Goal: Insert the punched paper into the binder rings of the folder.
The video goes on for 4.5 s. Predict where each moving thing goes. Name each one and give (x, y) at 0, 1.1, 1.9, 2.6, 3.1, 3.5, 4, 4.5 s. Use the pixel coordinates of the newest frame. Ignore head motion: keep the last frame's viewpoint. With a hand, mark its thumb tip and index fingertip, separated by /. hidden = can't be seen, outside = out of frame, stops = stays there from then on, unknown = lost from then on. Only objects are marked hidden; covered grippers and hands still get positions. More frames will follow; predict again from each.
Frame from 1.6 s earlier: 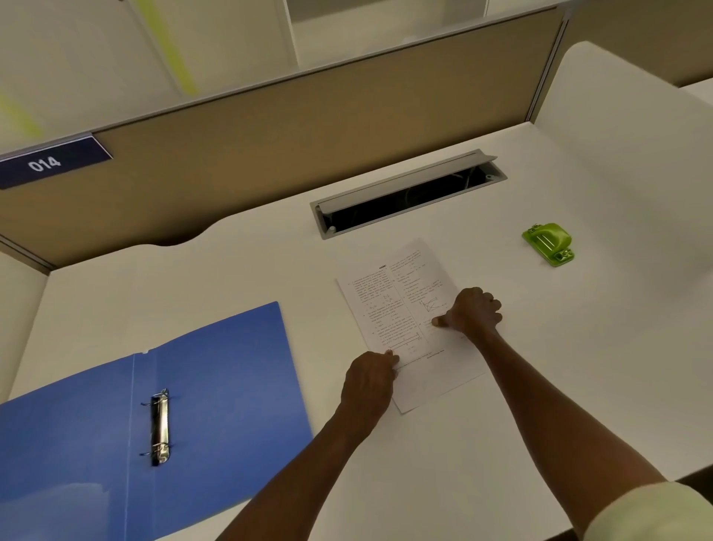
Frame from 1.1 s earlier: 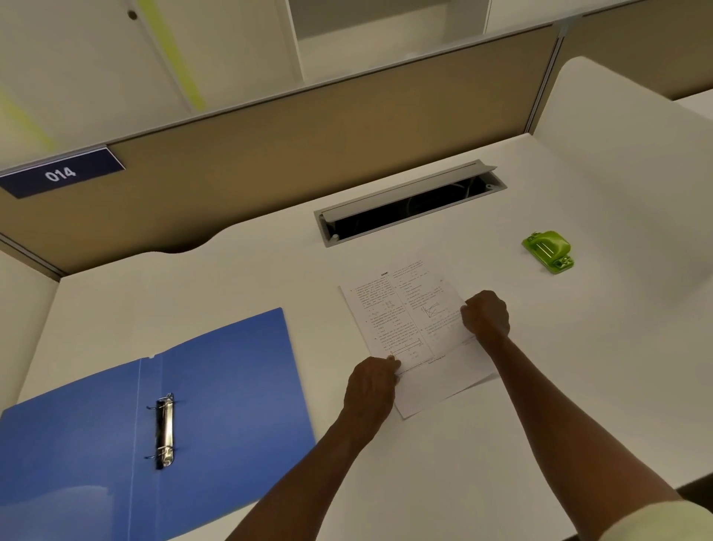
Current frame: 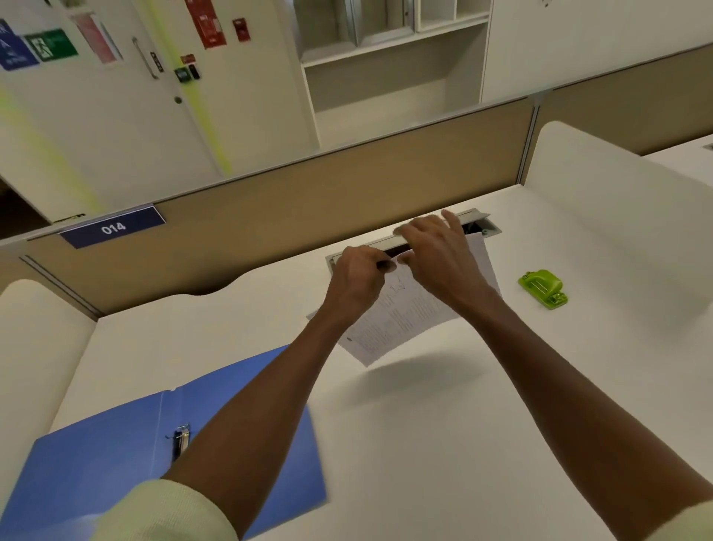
stack of punched printed papers: (407, 299) (358, 354) (272, 413) (226, 428) (229, 428) stops
left hand: (383, 266)/(393, 265) (299, 356)/(304, 357) (211, 423)/(221, 424) (167, 430)/(172, 428) (172, 430)/(170, 436) (174, 429)/(171, 446) (181, 452)/(179, 451) (174, 472)/(179, 465)
right hand: (402, 253)/(398, 233) (382, 346)/(385, 332) (291, 389)/(294, 378) (239, 404)/(249, 390) stops

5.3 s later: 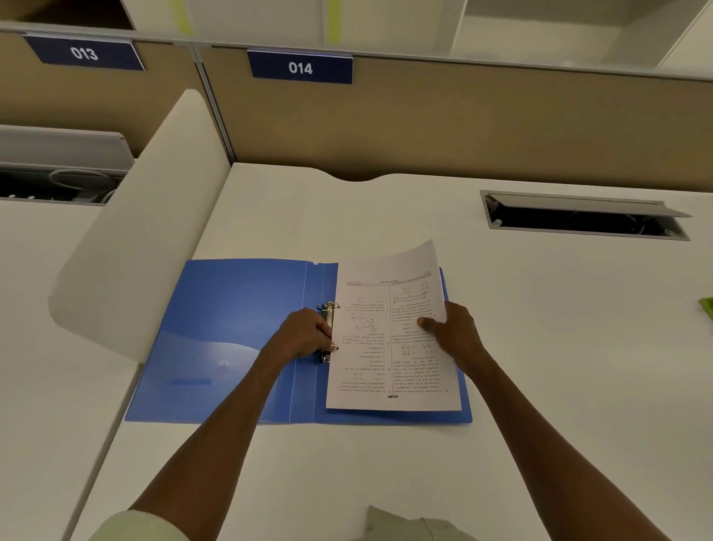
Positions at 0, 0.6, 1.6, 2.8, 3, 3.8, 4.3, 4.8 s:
left hand: (334, 348)/(329, 339) (306, 322)/(310, 322) (310, 345)/(314, 345) (313, 341)/(314, 346) (313, 343)/(316, 347) (321, 354)/(313, 348) (350, 392)/(331, 369) (356, 400)/(342, 378)
right hand: (419, 318)/(425, 311) (435, 329)/(443, 326) (335, 346)/(338, 348) (330, 345)/(340, 350) (331, 345)/(341, 351) (363, 343)/(368, 341) (410, 389)/(444, 386) (441, 380)/(444, 384)

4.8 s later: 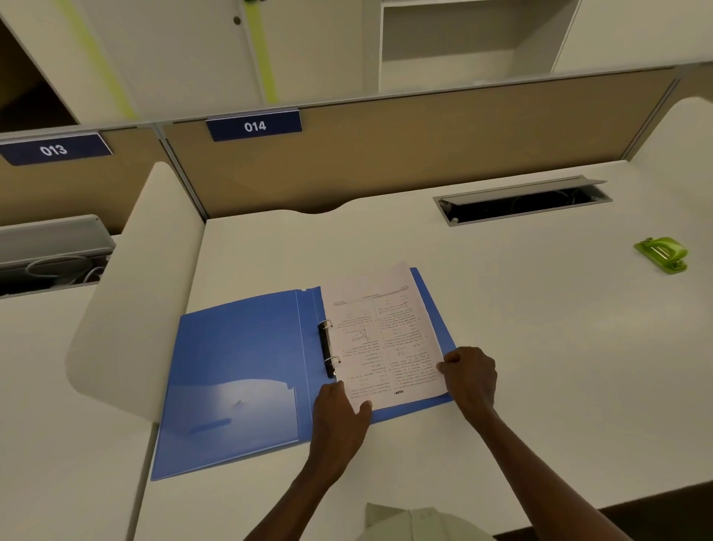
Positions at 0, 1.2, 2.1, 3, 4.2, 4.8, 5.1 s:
stack of punched printed papers: (382, 337) (378, 336) (377, 335) (333, 353) stops
left hand: (370, 399)/(353, 384) (423, 350)/(414, 345) (390, 343)/(387, 341) (239, 402)/(218, 398) (401, 343)/(394, 342) (395, 342)/(389, 340) (385, 335)/(379, 332)
right hand: (441, 362)/(445, 365) (442, 344)/(433, 352) (441, 352)/(439, 342) (436, 357)/(439, 358) (400, 355)/(409, 347) (419, 343)/(428, 350) (412, 359)/(431, 348)

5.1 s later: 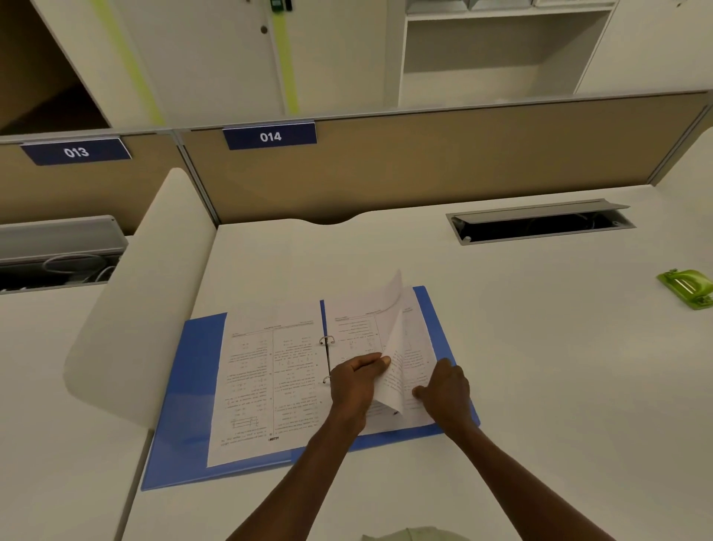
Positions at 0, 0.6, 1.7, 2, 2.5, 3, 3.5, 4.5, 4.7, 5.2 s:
stack of punched printed papers: (331, 374) (329, 374) (333, 371) (327, 373) (328, 371) (329, 372) (332, 368) (323, 369) (311, 369) (281, 368)
left hand: (386, 357)/(381, 354) (338, 357)/(330, 350) (210, 425)/(199, 425) (373, 364)/(368, 364) (424, 334)/(419, 352) (412, 347)/(402, 347) (345, 331)/(336, 327) (358, 333)/(351, 344) (389, 299)/(378, 326) (261, 325)/(251, 331)
right hand: (413, 383)/(434, 372) (414, 376)/(424, 371) (431, 359)/(432, 350) (429, 350)/(425, 364) (425, 352)/(418, 360) (410, 362)/(411, 361) (428, 366)/(430, 364) (432, 360)/(428, 349) (398, 350)/(390, 333) (318, 382)/(324, 345)

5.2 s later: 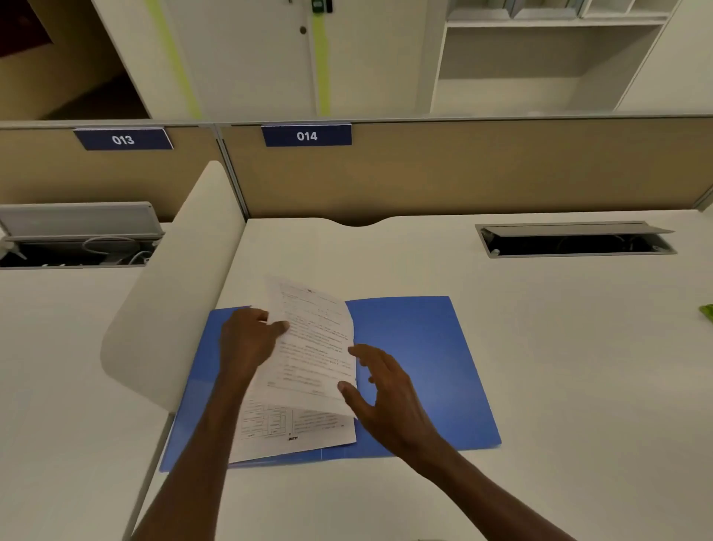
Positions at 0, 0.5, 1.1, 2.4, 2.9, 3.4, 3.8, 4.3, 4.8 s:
stack of punched printed papers: (303, 366) (298, 377) (297, 378) (404, 365) stops
left hand: (287, 321)/(276, 327) (264, 359)/(242, 386) (260, 353)/(242, 377) (380, 311)/(374, 319) (350, 355)/(350, 358) (353, 364)/(350, 362) (344, 357)/(339, 364) (350, 362)/(337, 368) (350, 359)/(346, 373)
right hand: (341, 384)/(349, 348) (380, 420)/(386, 387) (372, 441)/(371, 403) (461, 328)/(446, 351) (452, 366)/(457, 357) (458, 358)/(458, 352) (417, 361)/(421, 338) (385, 403)/(390, 368) (391, 405)/(400, 364)

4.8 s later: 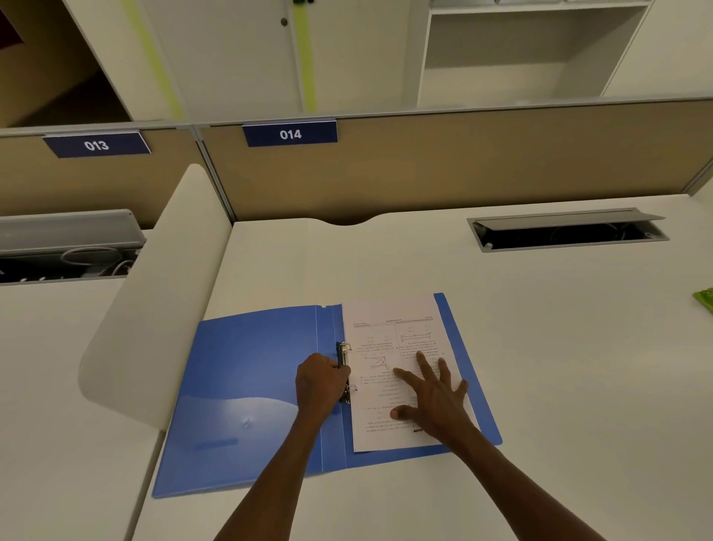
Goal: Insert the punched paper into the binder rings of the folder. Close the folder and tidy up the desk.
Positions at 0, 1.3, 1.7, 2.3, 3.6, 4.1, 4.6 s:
left hand: (345, 365)/(341, 380) (350, 366)/(349, 364) (355, 396)/(355, 377) (355, 397)/(355, 382) (219, 424)/(168, 437) (197, 439)/(165, 465) (175, 420)/(141, 437)
right hand: (389, 410)/(397, 367) (357, 393)/(359, 379) (359, 388)/(365, 392) (367, 391)/(361, 384) (434, 400)/(469, 379) (437, 410)/(470, 394) (439, 412)/(472, 395)

